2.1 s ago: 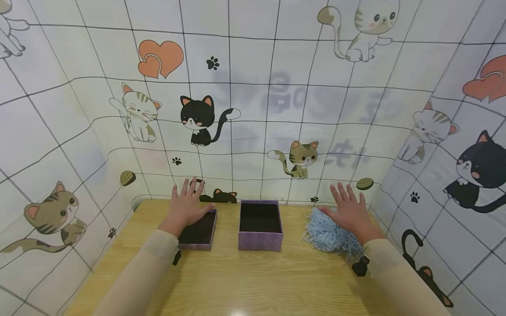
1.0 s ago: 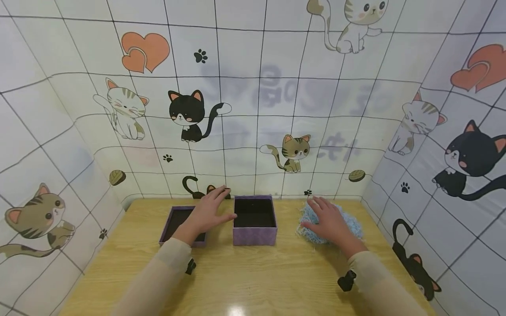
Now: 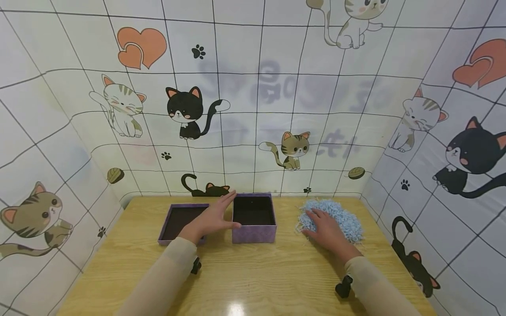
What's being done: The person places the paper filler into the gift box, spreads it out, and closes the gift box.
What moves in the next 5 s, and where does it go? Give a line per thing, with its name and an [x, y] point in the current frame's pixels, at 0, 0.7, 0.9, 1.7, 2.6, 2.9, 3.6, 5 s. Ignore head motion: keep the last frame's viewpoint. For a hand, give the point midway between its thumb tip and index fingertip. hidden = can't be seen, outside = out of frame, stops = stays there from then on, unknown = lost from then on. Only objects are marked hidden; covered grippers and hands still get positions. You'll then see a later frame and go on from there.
light blue shredded paper filler: [332, 220] [328, 219] [328, 218] [326, 209] [322, 205] [321, 201] [313, 168] [256, 187]
right hand: [308, 220] [313, 217] [317, 212] [329, 190] [329, 175] [327, 170] [319, 160] [257, 179]

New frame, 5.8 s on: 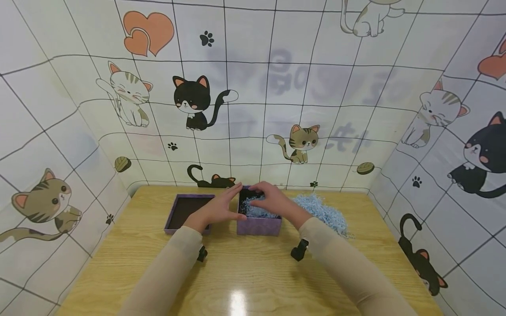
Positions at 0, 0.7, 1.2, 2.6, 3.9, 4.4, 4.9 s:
light blue shredded paper filler: [258, 208] [263, 207] [263, 207] [263, 207] [308, 204] [290, 198] [272, 198]
right hand: [252, 196] [272, 190] [294, 194] [316, 219] [317, 205] [300, 198] [284, 194]

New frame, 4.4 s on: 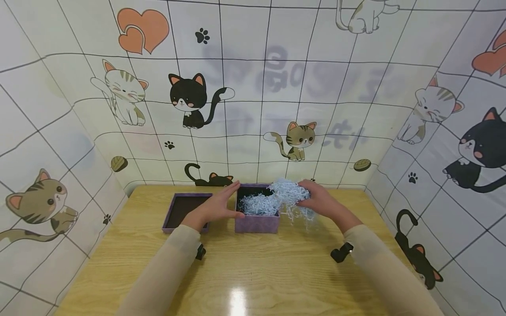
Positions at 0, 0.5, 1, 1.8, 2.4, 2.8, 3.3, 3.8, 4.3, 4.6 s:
light blue shredded paper filler: [288, 196] [269, 196] [259, 197] [251, 202] [246, 202] [252, 202] [251, 202] [249, 203] [255, 203] [256, 202]
right hand: [297, 196] [282, 191] [266, 193] [248, 200] [245, 202] [248, 196] [251, 199] [249, 202] [258, 193] [282, 186]

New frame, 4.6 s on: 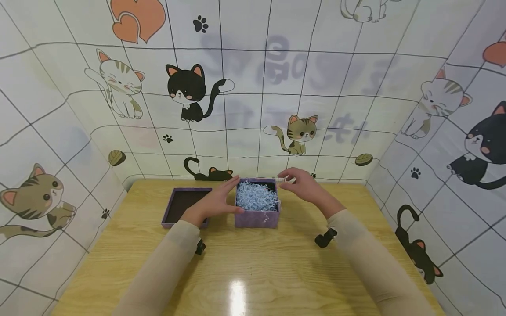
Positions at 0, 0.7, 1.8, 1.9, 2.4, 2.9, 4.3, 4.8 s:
right hand: [283, 181] [322, 184] [322, 192] [322, 191] [323, 191] [324, 187] [280, 184] [269, 191]

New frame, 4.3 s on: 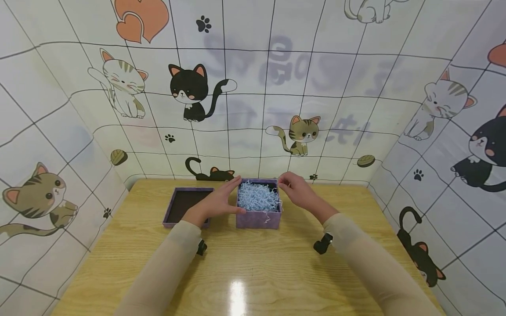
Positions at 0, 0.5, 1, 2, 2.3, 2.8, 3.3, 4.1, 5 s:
right hand: [282, 185] [271, 192] [268, 191] [257, 198] [257, 199] [257, 192] [248, 198] [262, 189] [283, 203]

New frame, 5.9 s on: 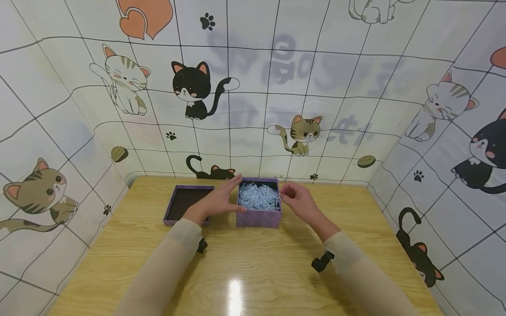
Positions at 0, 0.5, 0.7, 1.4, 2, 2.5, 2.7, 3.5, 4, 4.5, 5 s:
light blue shredded paper filler: [259, 197] [259, 197] [259, 197] [249, 198] [253, 201] [248, 198] [253, 200] [250, 197] [255, 203] [254, 202] [251, 197]
right hand: [283, 195] [269, 193] [265, 194] [252, 197] [249, 194] [246, 198] [250, 194] [252, 196] [245, 195] [247, 195] [252, 198]

